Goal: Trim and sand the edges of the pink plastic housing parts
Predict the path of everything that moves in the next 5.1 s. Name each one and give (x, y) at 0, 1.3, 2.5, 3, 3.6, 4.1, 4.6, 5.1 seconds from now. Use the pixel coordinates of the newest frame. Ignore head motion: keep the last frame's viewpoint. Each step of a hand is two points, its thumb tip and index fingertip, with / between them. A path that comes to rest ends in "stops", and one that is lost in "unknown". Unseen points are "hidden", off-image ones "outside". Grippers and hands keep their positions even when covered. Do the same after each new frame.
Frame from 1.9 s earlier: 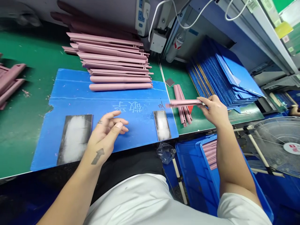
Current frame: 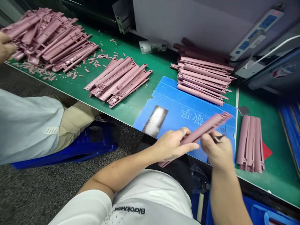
pink housing half with rounded hinge lugs: (196, 136) (152, 100) (154, 109) (156, 108) (158, 107) (158, 107) (157, 106) (158, 100)
narrow pink housing half: (198, 140) (194, 131) (210, 126) stops
small trimming knife: (217, 139) (200, 123) (173, 144) (172, 141) (173, 141) (172, 143) (173, 140) (199, 137)
left hand: (199, 146)/(192, 139) (174, 104)/(161, 118) (188, 116)/(170, 130) (187, 116)/(173, 133) (189, 118)/(171, 130) (189, 116)/(170, 129) (188, 115)/(170, 129) (188, 112)/(172, 123)
right hand: (203, 134)/(202, 136) (194, 121)/(196, 120) (174, 146)/(174, 141) (175, 143)/(175, 138) (175, 143)/(174, 138) (174, 144)/(173, 139) (176, 143)/(175, 137) (196, 136)/(196, 141)

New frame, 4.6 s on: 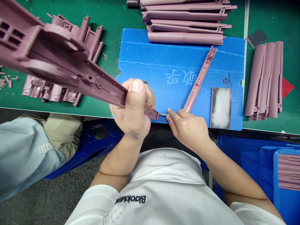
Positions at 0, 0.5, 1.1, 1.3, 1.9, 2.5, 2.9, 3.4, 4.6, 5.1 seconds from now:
pink housing half with rounded hinge lugs: (90, 79) (87, 65) (100, 48) (108, 52) (121, 66) (128, 68) (128, 65) (129, 65) (132, 70) (139, 71)
narrow pink housing half: (200, 80) (203, 83) (126, 50) (137, 49) (161, 61) (166, 63) (163, 62) (163, 62) (161, 61) (160, 61)
small trimming knife: (165, 116) (197, 101) (184, 110) (178, 118) (176, 122) (177, 118) (175, 121) (174, 120) (176, 119) (175, 117)
left hand: (132, 71)/(140, 109) (145, 67)/(139, 99) (160, 67)/(154, 70) (173, 80)/(165, 80) (187, 90)/(177, 87) (188, 89)/(181, 89) (189, 85)/(182, 87) (189, 87)/(182, 87) (193, 85)/(181, 84) (199, 87)/(180, 84)
right hand: (169, 119)/(168, 111) (192, 101)/(194, 107) (178, 114)/(179, 110) (182, 121)/(181, 118) (179, 123)/(179, 122) (181, 119)/(183, 120) (179, 122)/(179, 122) (179, 121)/(179, 121) (180, 120)/(179, 119) (180, 119)/(179, 118)

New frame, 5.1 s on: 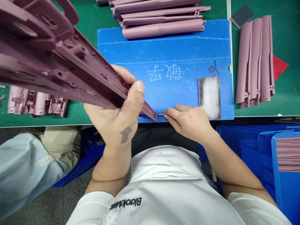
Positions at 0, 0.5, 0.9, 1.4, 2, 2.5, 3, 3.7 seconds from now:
pink housing half with rounded hinge lugs: hidden hidden hidden hidden hidden (141, 82) (118, 88) (121, 87)
narrow pink housing half: (96, 61) (95, 62) (96, 62) (95, 64) (113, 96) (114, 101) (126, 93) (126, 94)
small trimming knife: (163, 114) (163, 117) (163, 117) (163, 114) (168, 128) (171, 124) (161, 123) (161, 121)
left hand: (153, 84)/(140, 82) (152, 84)/(141, 80) (152, 83)/(140, 82) (152, 87)/(139, 83) (117, 77)/(119, 82) (81, 68)/(122, 74) (98, 77)/(134, 80) (100, 78)/(135, 81)
right hand: (166, 116)/(168, 115) (166, 117)/(167, 116) (166, 117)/(167, 116) (166, 115)/(168, 113) (155, 133)/(156, 136) (158, 122)/(157, 102) (152, 120)/(152, 102) (152, 120)/(153, 102)

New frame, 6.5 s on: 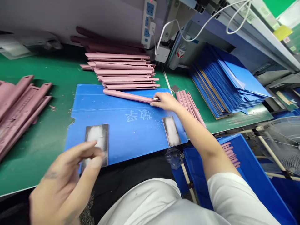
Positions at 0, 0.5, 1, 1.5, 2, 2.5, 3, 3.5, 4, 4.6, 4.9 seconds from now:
pink housing half with rounded hinge lugs: (130, 96) (134, 145) (127, 153) (106, 142) (29, 130) (5, 147) (18, 155) (33, 146) (39, 137) (44, 128) (44, 127)
narrow pink housing half: hidden hidden (137, 147) (148, 131) (144, 123) (140, 118) stops
small trimming knife: (157, 99) (178, 122) (150, 128) (151, 114) (146, 112) (130, 145) (126, 153) (126, 152) (125, 150) (126, 149) (128, 148)
right hand: (152, 104)/(153, 100) (162, 133)/(162, 125) (135, 135)/(142, 138) (140, 115)/(139, 124) (137, 120)/(144, 115) (133, 145)/(133, 138) (128, 154)/(131, 151) (128, 154)/(131, 151) (129, 151)/(131, 149) (128, 150)/(131, 147) (128, 150)/(129, 144)

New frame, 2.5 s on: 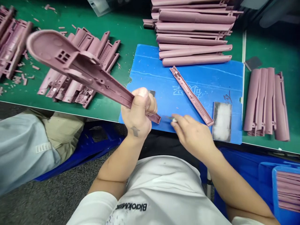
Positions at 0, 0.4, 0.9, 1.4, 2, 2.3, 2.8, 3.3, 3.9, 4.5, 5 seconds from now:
pink housing half with rounded hinge lugs: (96, 80) (99, 90) (106, 86) (110, 80) (114, 74) (113, 73) (115, 72) (114, 71) (112, 71) (109, 74) (104, 82)
small trimming knife: (172, 119) (165, 125) (166, 124) (165, 122) (166, 121) (168, 122) (166, 120) (167, 121) (161, 126) (163, 119) (171, 115)
left hand: (149, 83)/(143, 111) (155, 87)/(149, 115) (164, 86)/(152, 114) (155, 82)/(153, 109) (147, 81)/(149, 107) (147, 81)/(146, 108) (152, 78)/(150, 105) (136, 81)/(144, 105) (126, 68)/(134, 91) (124, 70)/(130, 91) (119, 73)/(131, 99)
right hand: (175, 121)/(175, 114) (168, 128)/(169, 125) (168, 127)/(169, 126) (169, 125)/(169, 124) (169, 123)/(170, 122) (169, 124)/(169, 118) (169, 123)/(171, 123) (170, 124)/(171, 120) (165, 127)/(159, 117) (164, 120)/(161, 117) (170, 116)/(169, 116)

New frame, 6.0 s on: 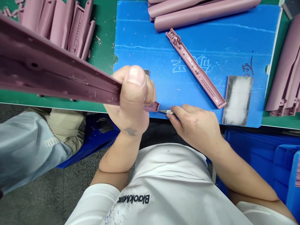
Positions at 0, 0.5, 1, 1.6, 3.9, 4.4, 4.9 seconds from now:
pink housing half with rounded hinge lugs: (75, 80) (88, 85) (49, 38) hidden hidden hidden (111, 24)
narrow pink housing half: (196, 68) (196, 68) (200, 68) (103, 31) hidden hidden (136, 51)
small trimming knife: (167, 112) (162, 99) (225, 84) (189, 102) (183, 115) (184, 111) (199, 111)
left hand: (75, 56)/(127, 97) (100, 49)/(124, 98) (107, 35)/(121, 70) unknown
right hand: (171, 113)/(174, 114) (162, 104)/(166, 100) (212, 90)/(218, 90) (186, 106)/(185, 101) (189, 116)/(186, 112) stops

